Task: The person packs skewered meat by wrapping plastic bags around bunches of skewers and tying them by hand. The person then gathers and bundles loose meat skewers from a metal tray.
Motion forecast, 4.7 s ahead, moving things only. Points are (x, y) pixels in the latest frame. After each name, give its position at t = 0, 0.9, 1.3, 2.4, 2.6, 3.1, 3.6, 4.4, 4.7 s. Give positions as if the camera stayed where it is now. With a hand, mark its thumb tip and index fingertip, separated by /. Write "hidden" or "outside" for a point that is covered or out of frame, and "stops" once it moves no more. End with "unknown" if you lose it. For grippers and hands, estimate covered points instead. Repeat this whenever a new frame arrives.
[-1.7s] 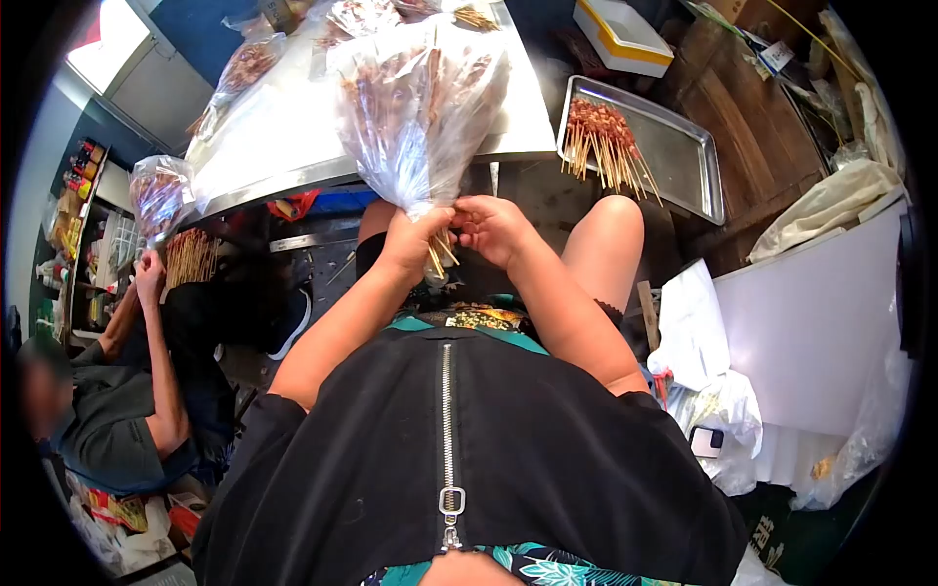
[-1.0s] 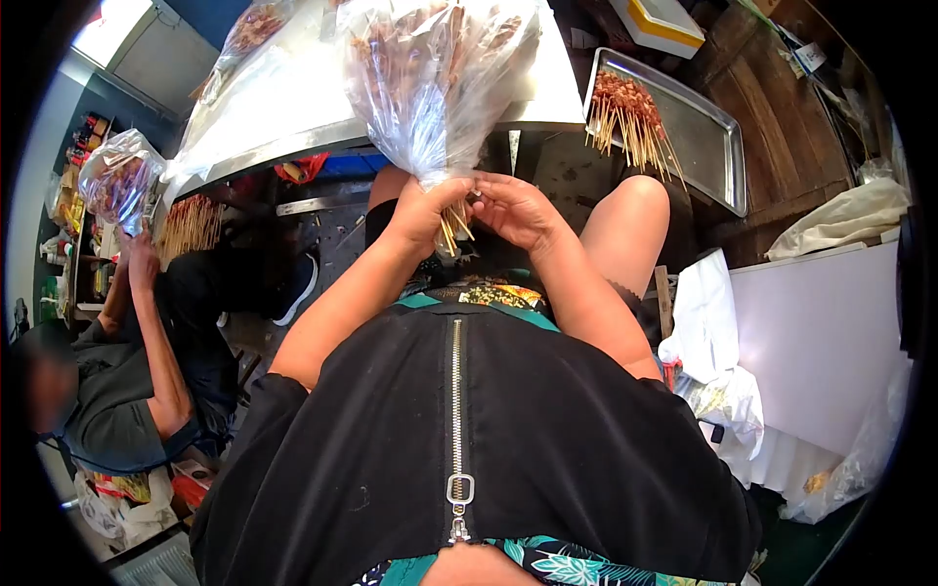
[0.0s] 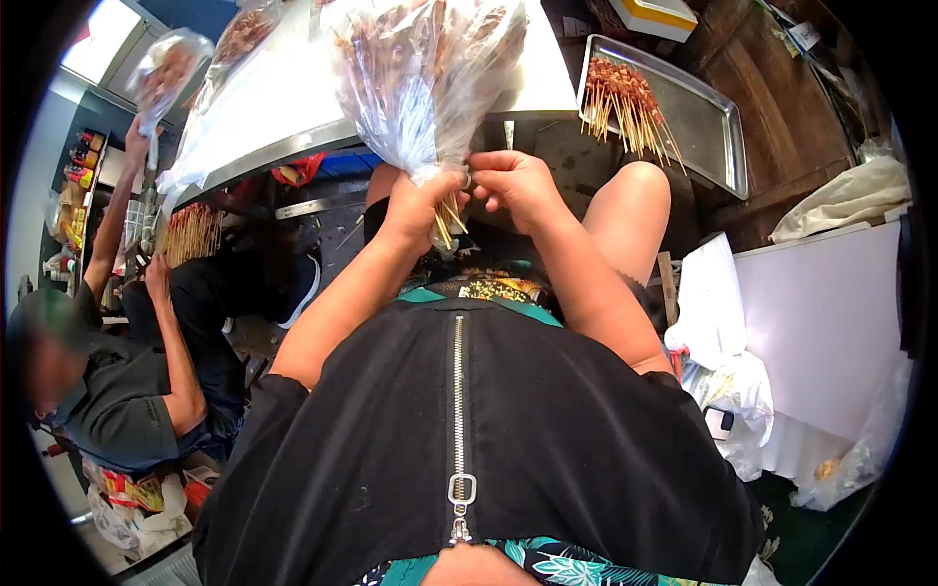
large bagged bunch of meat skewers: (427, 88) (426, 86) (420, 90) (405, 86) (406, 77) (403, 68) (410, 79) (388, 54) (302, 113)
left hand: (460, 171)/(460, 160) (455, 170)/(454, 162) (457, 168)/(462, 170) (448, 188)/(453, 172) (457, 186)/(461, 173) (469, 181)/(473, 164) (470, 190)/(472, 168) (425, 158)/(432, 152) (338, 239)/(349, 203)
right hand: (477, 166)/(472, 159) (460, 175)/(457, 186) (467, 174)/(465, 177) (452, 159)/(458, 169) (467, 154)/(469, 165) (483, 147)/(490, 161) (458, 148)/(473, 170) (418, 165)/(420, 157) (541, 13)/(539, 8)

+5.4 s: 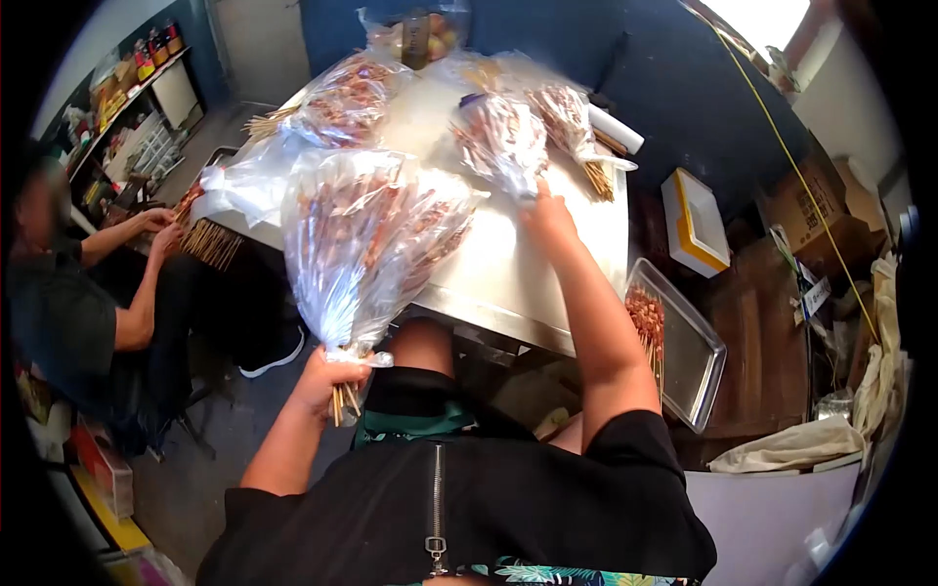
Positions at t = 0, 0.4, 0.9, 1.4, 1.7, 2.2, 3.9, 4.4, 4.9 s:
large bagged bunch of meat skewers: (366, 249) (365, 251) (387, 205) (486, 63) (509, 96) (515, 86) stops
small bagged bunch of meat skewers: (501, 144) (543, 250) (557, 269) stops
small bagged bunch of meat skewers: (563, 117) (563, 117) (562, 118) (607, 147) (616, 196) (600, 192) (534, 232) stops
left hand: (363, 366)/(365, 346) (366, 363)/(366, 345) (359, 343)/(362, 306) (468, 111)/(471, 117) (510, 139)/(509, 144) (574, 360)/(620, 321) unknown
right hand: (526, 212)/(542, 180) (567, 339)/(594, 291) (579, 173)/(606, 138) (638, 219)/(646, 192) (630, 280)/(645, 250) (599, 276)/(623, 250) unknown

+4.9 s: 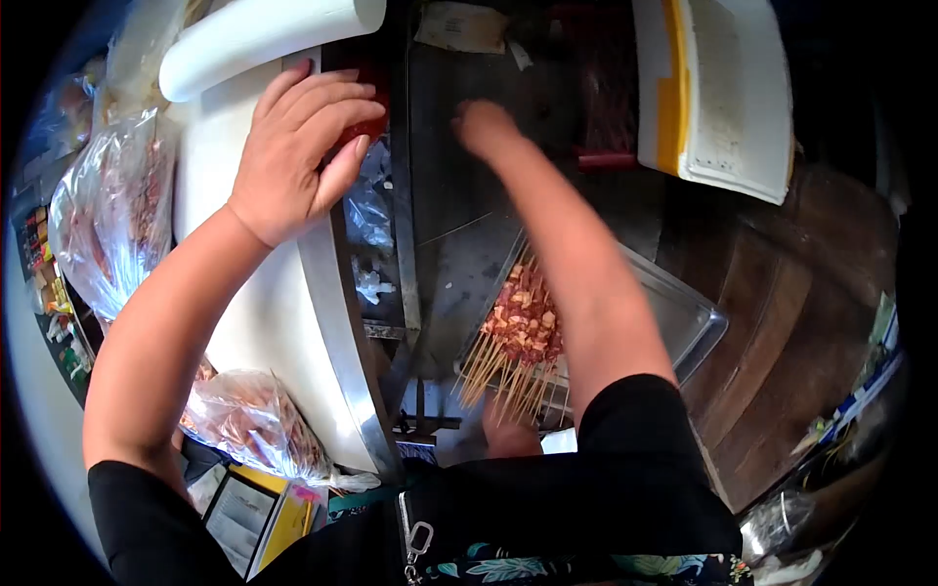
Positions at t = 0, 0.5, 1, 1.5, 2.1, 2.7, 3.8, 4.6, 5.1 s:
wooden-handled knife: (528, 69) (528, 69) (527, 79) (511, 88) (497, 112) (386, 137) (82, 214) hidden hidden
left hand: (353, 136)/(372, 104) (351, 151)/(360, 134) (346, 160)/(355, 145) (348, 157)/(360, 142) (372, 150)/(384, 138) (346, 156)/(356, 136) (325, 276)/(308, 233) (333, 272)/(331, 242) unknown
right hand: (461, 119)/(463, 118) (506, 97)/(514, 83) (518, 113)/(526, 109) (495, 127)/(503, 119) (472, 139)/(483, 131) (439, 160)/(458, 140) (299, 148)/(327, 121) (421, 486)/(429, 471) unknown

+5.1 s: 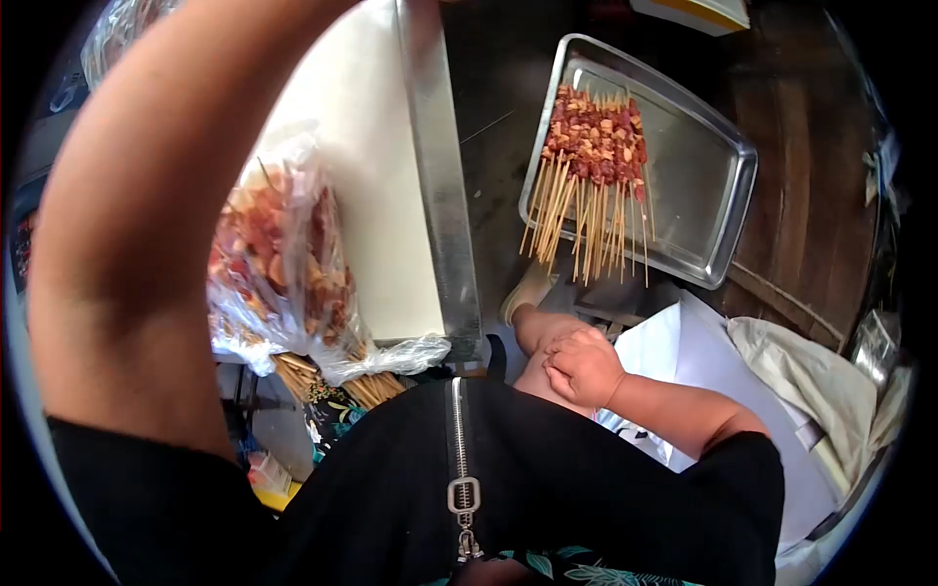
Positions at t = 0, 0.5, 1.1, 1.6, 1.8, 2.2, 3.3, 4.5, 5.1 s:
clear plastic bag: hidden hidden hidden (637, 367) (626, 374) (583, 371) (361, 510) (362, 472) (346, 444)

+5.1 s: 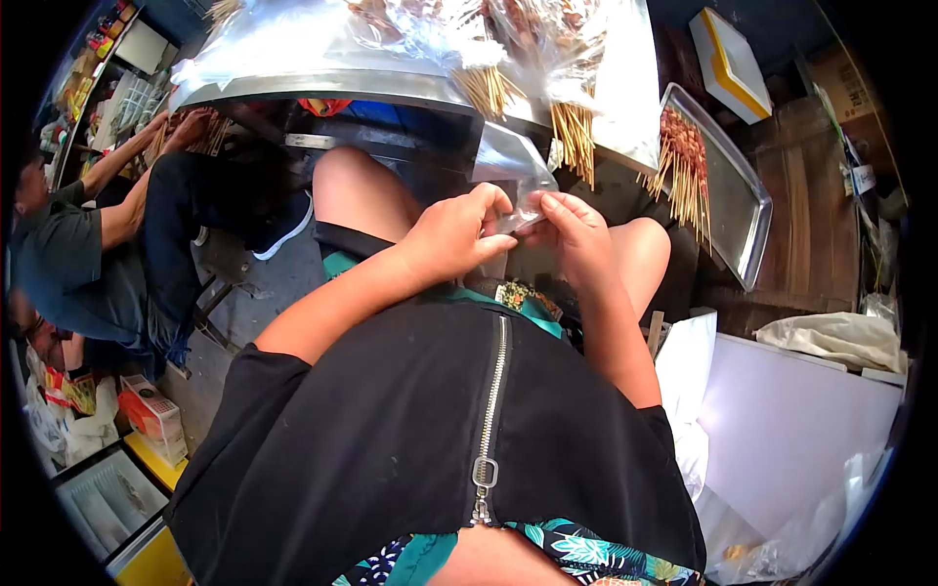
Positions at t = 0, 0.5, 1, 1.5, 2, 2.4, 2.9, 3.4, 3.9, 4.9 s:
small bagged bunch of meat skewers: (425, 26) (425, 26) (425, 26) (425, 26) (425, 26) (422, 4) (459, 68) (455, 65) (430, 64) (429, 59)
small bagged bunch of meat skewers: (550, 41) (550, 41) (550, 41) (550, 41) (550, 41) (542, 18) (586, 83) (649, 54) (502, 24) (499, 35)
clear plastic bag: (510, 183) (525, 182) (529, 242) (480, 222) (504, 256) stops
left hand: (511, 241)/(500, 205) (533, 242)/(522, 237) (398, 174)/(405, 154) (498, 265)/(523, 241) (416, 157)/(406, 81) (503, 74)/(406, 29) (516, 169)/(471, 115) (536, 186)/(544, 147) (520, 192)/(538, 145) (504, 224)/(494, 222)
right hand: (544, 196)/(531, 198) (532, 207)/(526, 227) (651, 260)/(635, 294) (527, 270)/(534, 256) (605, 125)/(622, 120) (535, 110)/(548, 103) (585, 187)/(580, 164) (625, 181)/(636, 142) (518, 119)/(510, 99) (501, 127)/(487, 123)

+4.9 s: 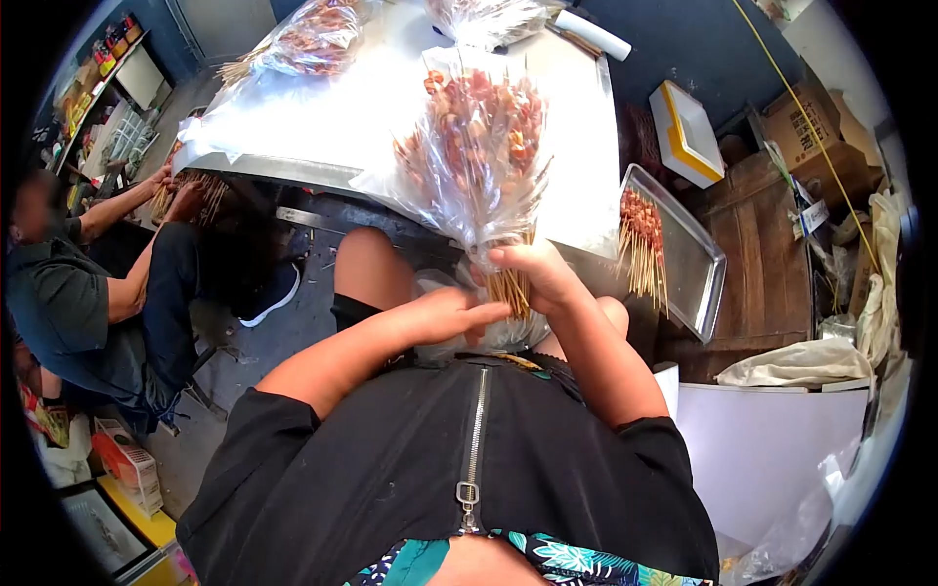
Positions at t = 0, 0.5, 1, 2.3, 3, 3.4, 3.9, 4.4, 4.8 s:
small bagged bunch of meat skewers: (434, 173) (413, 214) (641, 116) (548, 207) (605, 240) (641, 231) (696, 256) (731, 305) (767, 336)
small bagged bunch of meat skewers: (492, 154) (494, 215) (736, 149) (668, 240) (686, 259) (702, 258) (751, 282) (811, 349) (820, 395)
clear plastic bag: (466, 315) (466, 315) (507, 309) (882, 370) hidden (751, 168) (791, 242) (827, 280) (809, 256)
left hand: (493, 317)/(482, 313) (488, 289)/(503, 253) (566, 254)/(584, 137) (670, 358)/(762, 351) (793, 363)/(821, 343) (461, 83)/(514, 61) (617, 293)/(695, 114) (652, 194)/(661, 139) (539, 150)/(546, 150)
right hand: (498, 247)/(484, 238) (504, 321)/(524, 246) (587, 295)/(624, 230) (565, 320)/(633, 273) (576, 316)/(650, 276) (586, 337)/(644, 281) (635, 365)/(617, 313) (677, 438)/(635, 373) (690, 448)/(650, 437)

